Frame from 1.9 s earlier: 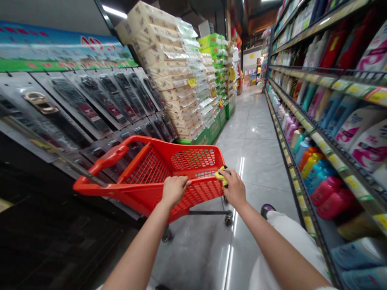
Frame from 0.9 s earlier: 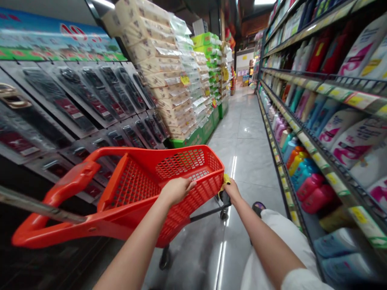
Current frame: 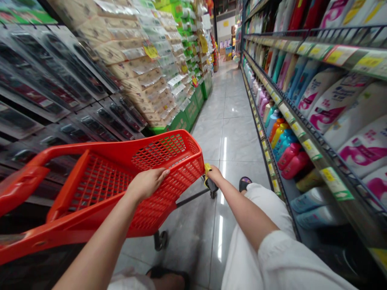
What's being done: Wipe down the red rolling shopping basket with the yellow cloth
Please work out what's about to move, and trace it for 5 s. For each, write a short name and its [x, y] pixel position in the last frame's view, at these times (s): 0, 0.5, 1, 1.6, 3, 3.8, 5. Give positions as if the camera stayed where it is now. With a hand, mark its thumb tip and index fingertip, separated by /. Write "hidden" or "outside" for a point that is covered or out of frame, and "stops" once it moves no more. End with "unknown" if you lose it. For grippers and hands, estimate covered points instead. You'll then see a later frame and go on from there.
red rolling shopping basket: [130, 181] [129, 182] [120, 188] [118, 195] [117, 196] [120, 191] [115, 191]
yellow and grey cloth: [208, 174] [203, 176] [196, 171] [184, 162] [194, 158] hidden [179, 192]
left hand: [170, 172]/[166, 178] [173, 170]/[168, 179] [172, 169]/[167, 178] [172, 179]/[172, 174] [156, 146]/[177, 176] [160, 147]/[180, 175] [163, 145]/[180, 170]
right hand: [207, 171]/[204, 166] [200, 175]/[201, 164] unknown

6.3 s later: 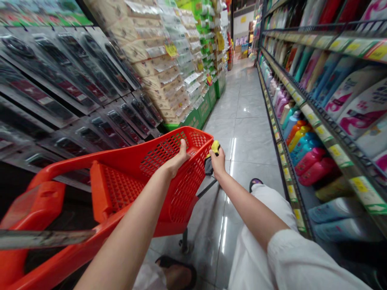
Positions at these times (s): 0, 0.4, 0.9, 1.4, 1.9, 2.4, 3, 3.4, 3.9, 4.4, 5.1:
red rolling shopping basket: [139, 179] [136, 182] [136, 183] [152, 170] [171, 165] [153, 169] [160, 158] [160, 153] [161, 156] [159, 157] [158, 158]
yellow and grey cloth: [213, 153] [198, 165] [177, 183] [201, 150] [213, 144] [188, 158] [189, 160] [182, 167] [188, 166] [193, 160] [207, 154]
left hand: [184, 139]/[198, 164] [185, 137]/[200, 159] [167, 175]/[163, 186] [177, 169]/[178, 174] [157, 170]/[163, 171] [17, 146]/[92, 173] [47, 127]/[104, 158] [59, 121]/[112, 152] [56, 125]/[110, 155] [59, 123]/[104, 154] [27, 132]/[100, 166]
right hand: [209, 153]/[213, 145] [200, 177]/[196, 159] [183, 192]/[173, 175] [201, 159]/[196, 145] [212, 152]/[210, 137] [196, 168]/[184, 157] [193, 167]/[183, 161] [188, 176]/[177, 166] [188, 174]/[182, 166] [196, 170]/[190, 157] [207, 153]/[209, 144]

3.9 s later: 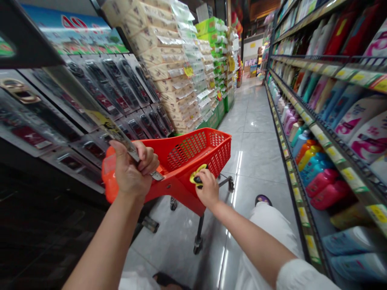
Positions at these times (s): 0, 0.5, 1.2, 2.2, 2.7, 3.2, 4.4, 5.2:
red rolling shopping basket: [181, 165] [178, 166] [179, 167] [182, 169] [182, 169] [185, 169] [180, 165] [154, 190]
yellow and grey cloth: [198, 176] [203, 171] [216, 166] [203, 200] [201, 201] [199, 203] [178, 187] [179, 178]
left hand: [113, 135]/[142, 161] [112, 134]/[137, 159] [100, 141]/[135, 169] [92, 136]/[134, 162] [88, 139]/[132, 171] [93, 136]/[134, 163] [105, 137]/[130, 159] [75, 159]/[115, 179]
right hand: [198, 184]/[192, 176] [204, 181]/[200, 167] [216, 165]/[218, 156] [204, 199]/[206, 191] unknown

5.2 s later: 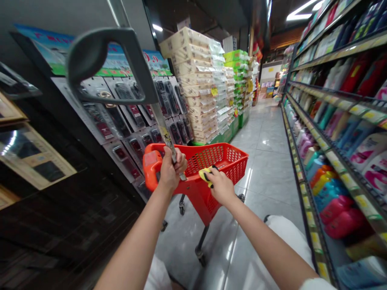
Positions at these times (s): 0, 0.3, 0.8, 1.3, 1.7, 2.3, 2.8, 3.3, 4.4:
red rolling shopping basket: [203, 173] [199, 175] [197, 174] [192, 177] [189, 181] [194, 179] [191, 177] [190, 177] [197, 173]
yellow and grey cloth: [207, 174] [190, 180] [238, 159] [199, 177] [210, 184] [204, 185] [198, 175] [197, 195] [207, 191]
left hand: [167, 145]/[179, 162] [164, 145]/[177, 162] [161, 147]/[173, 164] [161, 146]/[173, 163] [156, 148]/[169, 166] [156, 146]/[168, 166] [157, 146]/[170, 164] [157, 147]/[171, 163] [162, 142]/[175, 160]
right hand: [213, 186]/[201, 173] [197, 193]/[187, 176] [242, 164]/[237, 157] [201, 191]/[198, 172] [213, 198]/[205, 183] [205, 195]/[202, 181] [199, 184]/[197, 170] [196, 212]/[193, 188] [212, 200]/[207, 188]

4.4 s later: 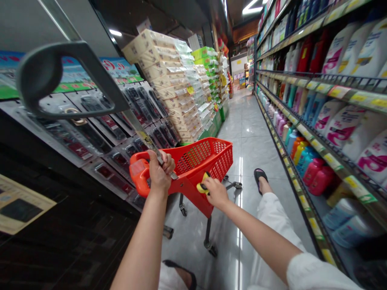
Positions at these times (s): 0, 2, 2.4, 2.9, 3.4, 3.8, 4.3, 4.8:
red rolling shopping basket: [189, 168] [194, 164] [192, 165] [190, 169] [189, 172] [188, 173] [187, 176] [184, 179]
yellow and grey cloth: [203, 185] hidden [196, 171] [192, 172] [198, 188] [197, 191] [172, 169] [161, 154]
left hand: [147, 146]/[164, 161] [156, 145]/[173, 159] [157, 147]/[172, 159] [155, 148]/[172, 161] [156, 146]/[173, 161] [156, 146]/[173, 159] [142, 154]/[170, 156] [145, 154]/[169, 160]

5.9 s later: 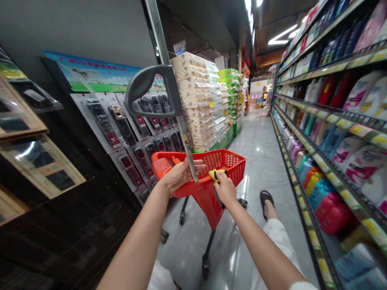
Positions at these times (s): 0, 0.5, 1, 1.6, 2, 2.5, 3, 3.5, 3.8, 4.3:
red rolling shopping basket: [206, 177] [205, 175] [204, 174] [199, 169] [196, 169] [195, 171] [195, 167] [197, 173] [203, 173] [202, 172]
yellow and grey cloth: [217, 177] [219, 175] [210, 192] [211, 176] [207, 170] [208, 172] [200, 173] [224, 168] [240, 161] [201, 169]
right hand: [213, 184]/[208, 175] [219, 179]/[215, 170] [207, 200]/[208, 183] [210, 188]/[212, 174] [211, 182]/[206, 168] [209, 183]/[202, 169] [204, 182]/[197, 169] [226, 174]/[219, 163] [240, 162]/[237, 154] [199, 183]/[196, 164]

